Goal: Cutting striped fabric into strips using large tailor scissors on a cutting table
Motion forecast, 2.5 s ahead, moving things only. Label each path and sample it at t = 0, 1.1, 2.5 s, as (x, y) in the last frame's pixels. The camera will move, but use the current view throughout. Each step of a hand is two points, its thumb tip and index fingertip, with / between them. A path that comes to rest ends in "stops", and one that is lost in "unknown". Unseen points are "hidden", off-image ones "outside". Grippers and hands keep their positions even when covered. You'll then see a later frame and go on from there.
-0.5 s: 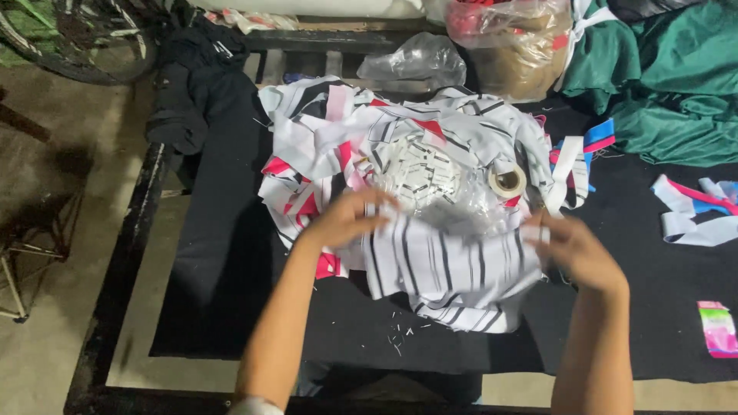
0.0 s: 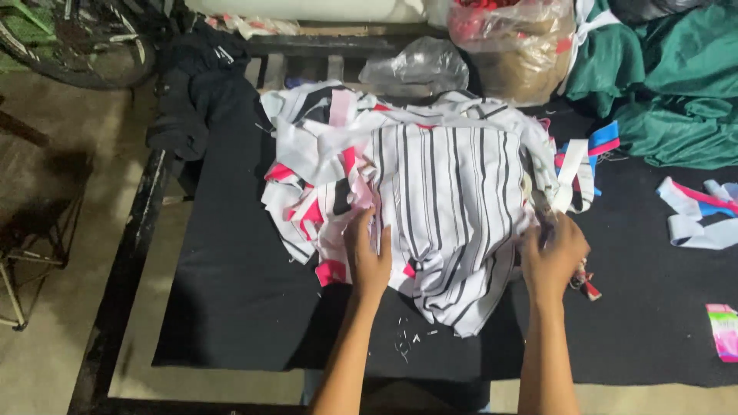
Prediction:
left hand: (388, 228)/(375, 209) (379, 219)/(364, 198) (384, 219)/(375, 210)
right hand: (532, 225)/(553, 210) (476, 236)/(474, 218) (540, 257)/(554, 242)

